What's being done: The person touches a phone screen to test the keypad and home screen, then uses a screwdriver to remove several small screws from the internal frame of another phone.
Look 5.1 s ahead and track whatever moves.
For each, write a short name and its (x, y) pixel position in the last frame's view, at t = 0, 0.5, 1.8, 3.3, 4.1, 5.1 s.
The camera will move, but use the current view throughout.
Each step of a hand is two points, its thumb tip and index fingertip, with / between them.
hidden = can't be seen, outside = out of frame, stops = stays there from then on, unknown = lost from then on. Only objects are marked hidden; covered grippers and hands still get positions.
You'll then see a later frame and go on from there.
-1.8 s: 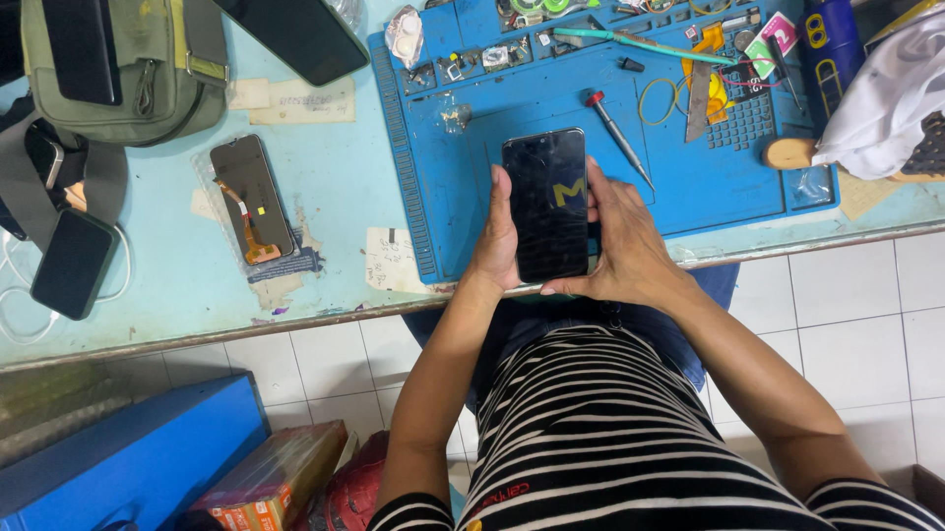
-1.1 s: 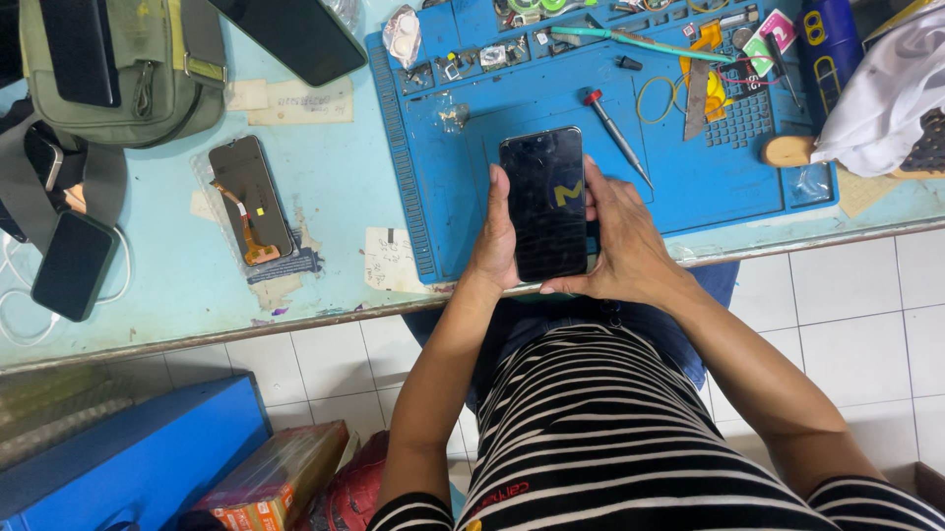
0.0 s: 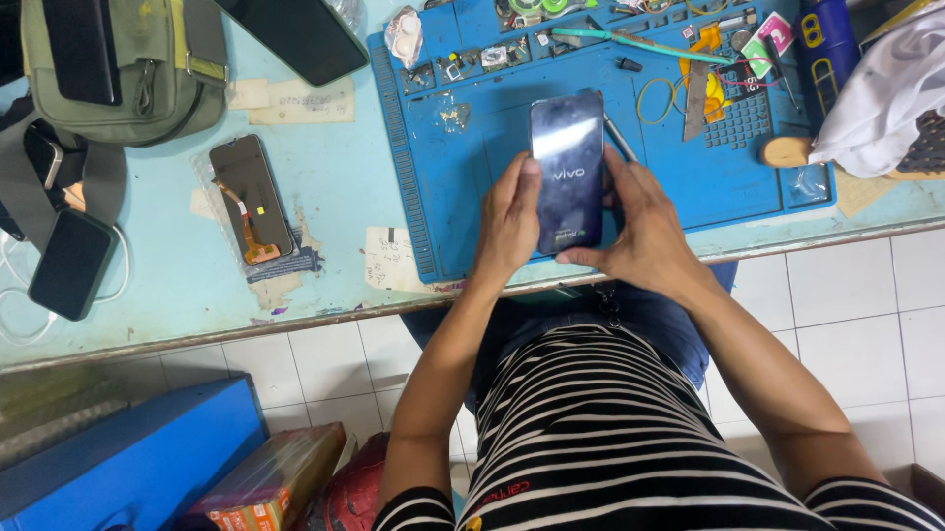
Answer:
black vivo smartphone: (569, 173) (563, 167) (552, 152) stops
red-capped precision screwdriver: (619, 139) (619, 139) (548, 29) (509, 17) (509, 43) (538, 15)
left hand: (536, 156)/(547, 155) (540, 163)/(526, 149) (491, 7)/(529, 8) (518, 34)/(515, 14) (529, 54)/(527, 43) (528, 39)/(521, 33)
right hand: (562, 267)/(608, 144) (563, 257)/(606, 142) (575, 23)/(575, 64) unknown

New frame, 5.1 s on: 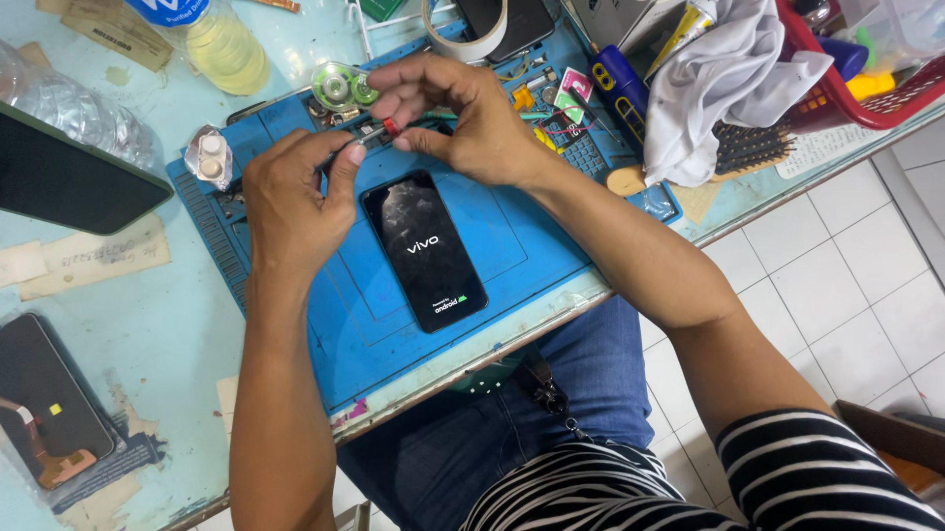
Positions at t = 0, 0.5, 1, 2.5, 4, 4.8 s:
red-capped precision screwdriver: (351, 145) (351, 141) (349, 144) (360, 156) (402, 182) (422, 192)
left hand: (360, 146)/(351, 141) (361, 141)/(351, 136) (358, 147)/(352, 138) (371, 153)/(358, 147) (389, 164)/(396, 133) (412, 175)/(390, 136)
right hand: (395, 145)/(376, 82) (423, 71)/(418, 74) (402, 132)/(386, 67) (406, 148)/(395, 106) (412, 129)/(404, 120) (415, 137)/(421, 139)

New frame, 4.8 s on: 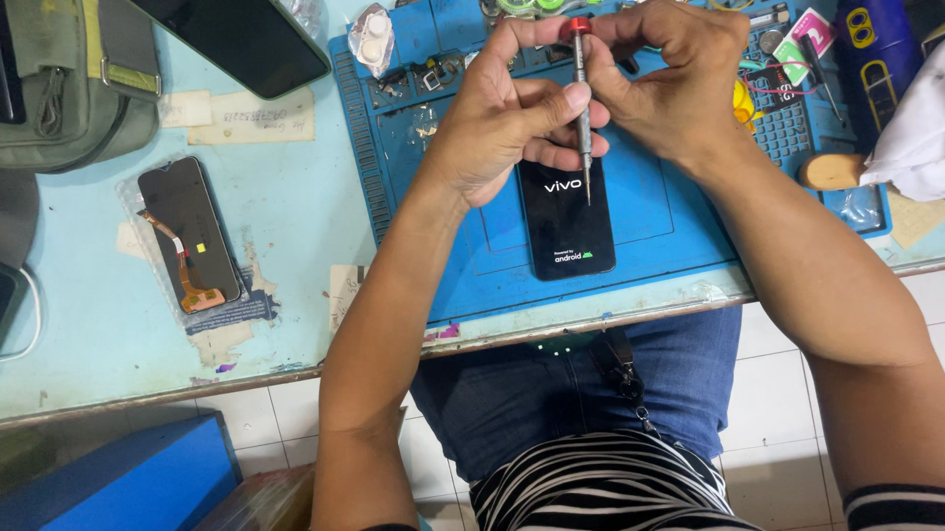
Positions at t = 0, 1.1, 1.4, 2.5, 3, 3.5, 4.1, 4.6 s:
red-capped precision screwdriver: (583, 112) (593, 108) (593, 112) (551, 114) (582, 129) (629, 75) (625, 34) (642, 65)
left hand: (583, 89)/(570, 33) (580, 84)/(576, 43) (578, 87)/(578, 46) (553, 84)/(553, 38) (558, 70)/(564, 47) (563, 77)/(562, 37) (554, 67)/(552, 24) (562, 85)/(572, 38)
right hand: (598, 41)/(605, 45) (594, 55)/(605, 47) (597, 69)/(617, 61) (653, 5)/(661, 62) (585, 55)/(584, 45) (563, 83)/(568, 58) (582, 61)/(580, 56) (577, 81)/(595, 72)

